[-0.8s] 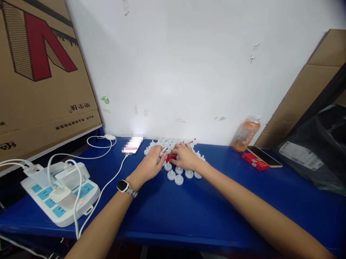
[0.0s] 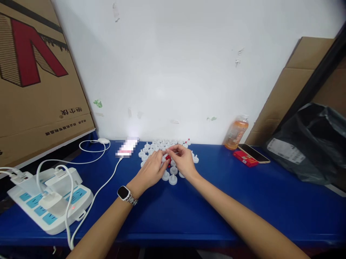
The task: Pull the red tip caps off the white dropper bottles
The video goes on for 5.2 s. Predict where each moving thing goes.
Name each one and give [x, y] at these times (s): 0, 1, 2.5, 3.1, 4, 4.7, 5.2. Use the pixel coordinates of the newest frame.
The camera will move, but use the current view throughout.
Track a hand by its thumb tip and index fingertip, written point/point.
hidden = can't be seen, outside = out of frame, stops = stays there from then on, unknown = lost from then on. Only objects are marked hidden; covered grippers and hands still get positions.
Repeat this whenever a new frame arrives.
white dropper nozzle: [164, 158] [180, 142] hidden hidden hidden hidden hidden
white dropper nozzle: hidden hidden [159, 155] [163, 155] [167, 158] [169, 156] [182, 140]
left hand: [168, 161]/[167, 156] [174, 151]/[174, 149] [164, 156]/[164, 155] [167, 157]/[167, 158] [171, 162]/[172, 152] [174, 159]/[169, 140] [169, 158]/[169, 154]
right hand: [168, 149]/[169, 151] [183, 139]/[181, 140] [169, 166]/[171, 167] [172, 150]/[172, 153] [169, 152]/[171, 154] [172, 151]/[174, 153] [184, 137]/[183, 138]

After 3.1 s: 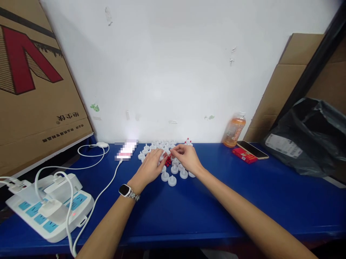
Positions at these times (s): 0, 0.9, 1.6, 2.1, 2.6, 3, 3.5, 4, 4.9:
white dropper nozzle: [162, 156] [167, 159] [168, 156] [180, 140] [175, 141] hidden hidden hidden hidden
white dropper nozzle: hidden hidden hidden hidden hidden hidden [159, 154] [160, 155] [167, 158]
left hand: [166, 157]/[166, 159] [171, 162]/[171, 153] [174, 159]/[168, 141] [169, 158]/[169, 154] [169, 159]/[169, 156] [166, 156]/[165, 149] [162, 156]/[162, 156] [163, 156]/[163, 155] [170, 161]/[172, 153]
right hand: [171, 150]/[171, 153] [168, 153]/[170, 154] [171, 151]/[173, 153] [182, 137]/[181, 138] [175, 139]/[176, 139] [172, 137]/[172, 139] [168, 164]/[169, 165] [168, 157]/[168, 159] [170, 151]/[171, 152]

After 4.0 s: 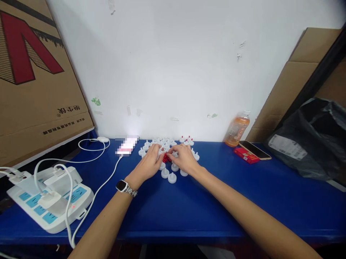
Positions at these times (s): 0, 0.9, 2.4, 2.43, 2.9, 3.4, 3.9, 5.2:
white dropper nozzle: [161, 152] [168, 155] [174, 144] [174, 144] hidden hidden hidden hidden
white dropper nozzle: hidden hidden hidden hidden hidden [159, 153] [164, 154] [177, 138]
left hand: [164, 153]/[164, 152] [171, 158]/[173, 150] [164, 153]/[168, 150] [165, 153]/[168, 150] [168, 153]/[168, 153] [163, 153]/[162, 152] [167, 156]/[166, 158] [169, 155]/[166, 141]
right hand: [169, 154]/[169, 156] [171, 148]/[173, 149] [174, 139]/[175, 140] [174, 138]/[174, 140] [171, 147]/[169, 151] [166, 160]/[169, 160] [169, 152]/[169, 152] [180, 136]/[180, 136]

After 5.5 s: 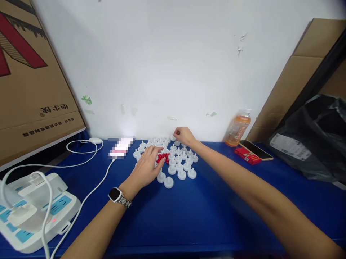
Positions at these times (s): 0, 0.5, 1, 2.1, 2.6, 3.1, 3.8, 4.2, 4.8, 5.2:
white dropper nozzle: hidden hidden hidden [157, 155] [162, 157] [165, 158] [172, 140] [173, 143] hidden hidden
left hand: [165, 159]/[166, 150] [165, 159]/[167, 153] [165, 158]/[163, 146] [162, 156]/[160, 158] [166, 160]/[166, 152] [169, 161]/[170, 153] [162, 156]/[160, 153] [163, 160]/[160, 163] [161, 156]/[161, 147] [158, 154]/[156, 158]
right hand: [176, 134]/[175, 135] [173, 138]/[173, 136] [167, 143]/[166, 144] [166, 160]/[168, 162] [167, 150]/[168, 151] [167, 152]/[168, 153] [175, 137]/[176, 138] [173, 140]/[173, 140] [168, 142]/[167, 145] [165, 156]/[165, 157]

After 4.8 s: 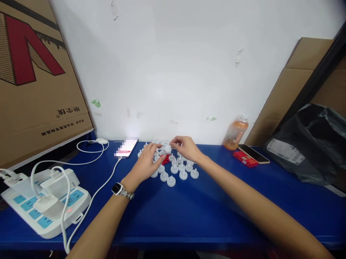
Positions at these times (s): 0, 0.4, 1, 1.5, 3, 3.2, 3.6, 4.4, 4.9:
white dropper nozzle: hidden [157, 154] [158, 156] [158, 157] [166, 158] [164, 157] [176, 144] hidden hidden
left hand: [165, 156]/[165, 148] [162, 155]/[160, 158] [163, 158]/[161, 158] [163, 157]/[162, 159] [170, 161]/[170, 154] [169, 159]/[171, 151] [163, 155]/[162, 147] [166, 157]/[165, 152] [161, 155]/[159, 149]
right hand: [171, 144]/[170, 146] [169, 157]/[168, 158] [171, 159]/[170, 161] [171, 159]/[173, 160] [168, 151]/[172, 156] [167, 151]/[171, 155] [180, 140]/[180, 140] [173, 151]/[172, 153] [171, 158]/[171, 158]

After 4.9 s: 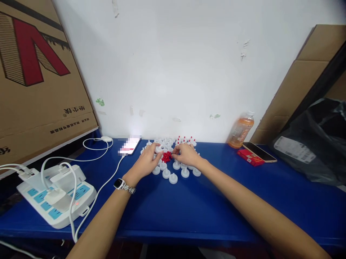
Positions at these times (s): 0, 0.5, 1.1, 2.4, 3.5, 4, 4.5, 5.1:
white dropper nozzle: [158, 150] [162, 152] [163, 152] [168, 154] [176, 149] [179, 144] [179, 144] hidden
left hand: [163, 152]/[161, 147] [166, 154]/[165, 149] [167, 154]/[166, 150] [171, 157]/[172, 153] [165, 151]/[166, 152] [167, 152]/[167, 153] [167, 152]/[168, 154] [162, 151]/[162, 145]
right hand: [173, 155]/[174, 156] [176, 154]/[177, 153] [176, 155]/[179, 152] [171, 147]/[172, 150] [178, 146]/[176, 147] [181, 141]/[181, 140] [183, 146]/[183, 147] [171, 151]/[170, 152]

